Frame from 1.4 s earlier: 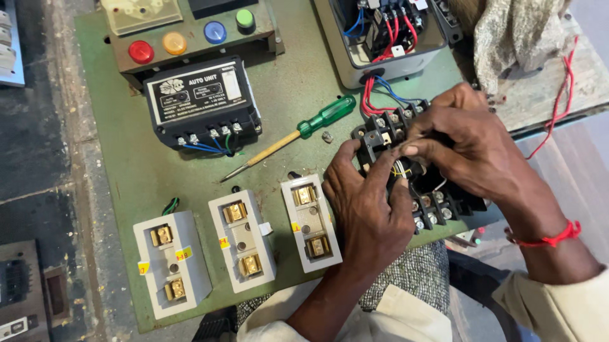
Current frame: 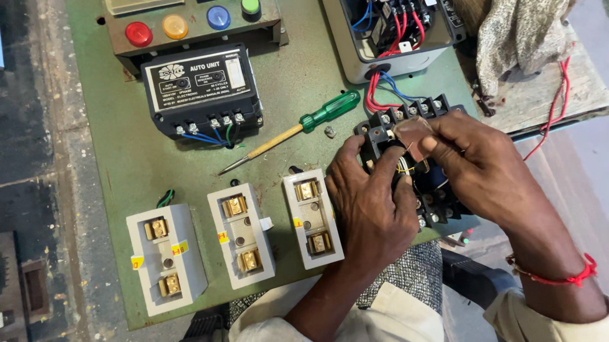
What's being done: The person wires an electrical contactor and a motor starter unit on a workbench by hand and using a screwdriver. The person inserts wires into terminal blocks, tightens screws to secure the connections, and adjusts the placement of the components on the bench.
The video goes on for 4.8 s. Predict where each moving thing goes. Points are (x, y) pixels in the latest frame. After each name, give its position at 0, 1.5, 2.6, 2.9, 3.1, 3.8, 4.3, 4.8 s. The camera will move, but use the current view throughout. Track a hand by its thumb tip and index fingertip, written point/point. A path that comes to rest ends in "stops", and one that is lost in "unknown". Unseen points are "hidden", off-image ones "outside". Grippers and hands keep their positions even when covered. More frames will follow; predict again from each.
small brown sandpaper piece: (414, 136) (408, 152) (406, 143) (410, 139) (413, 150) (406, 130) (417, 143) (418, 144)
right hand: (424, 142)/(422, 143) (418, 150)/(409, 139) (426, 143)/(415, 134) (422, 144)/(415, 136) (421, 144)/(415, 134) (419, 139)/(417, 131) (417, 161)/(417, 136) (418, 160)/(421, 148)

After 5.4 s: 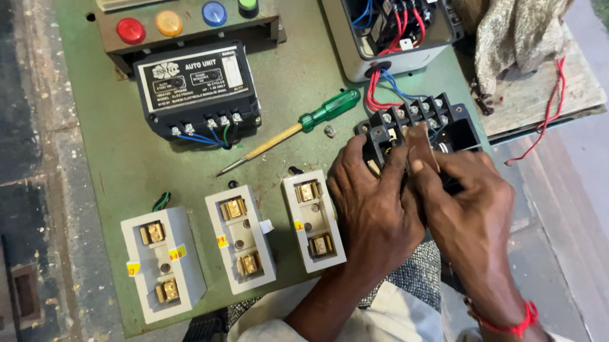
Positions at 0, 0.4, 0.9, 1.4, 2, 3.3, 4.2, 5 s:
small brown sandpaper piece: (421, 146) (431, 139) (415, 136) (412, 127) (414, 137) (417, 156) (417, 150) (425, 125)
right hand: (418, 164)/(420, 152) (434, 156)/(435, 145) (420, 148)/(425, 145) (422, 145)/(428, 139) (425, 150)/(419, 138) (432, 157)/(413, 151) (428, 155)/(413, 143) (437, 132)/(431, 123)

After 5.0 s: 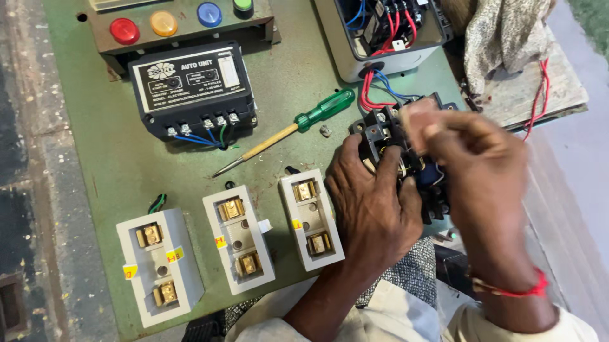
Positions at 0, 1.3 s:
small brown sandpaper piece: (420, 123) (408, 149)
right hand: (431, 130)/(426, 122) (406, 156)/(412, 143)

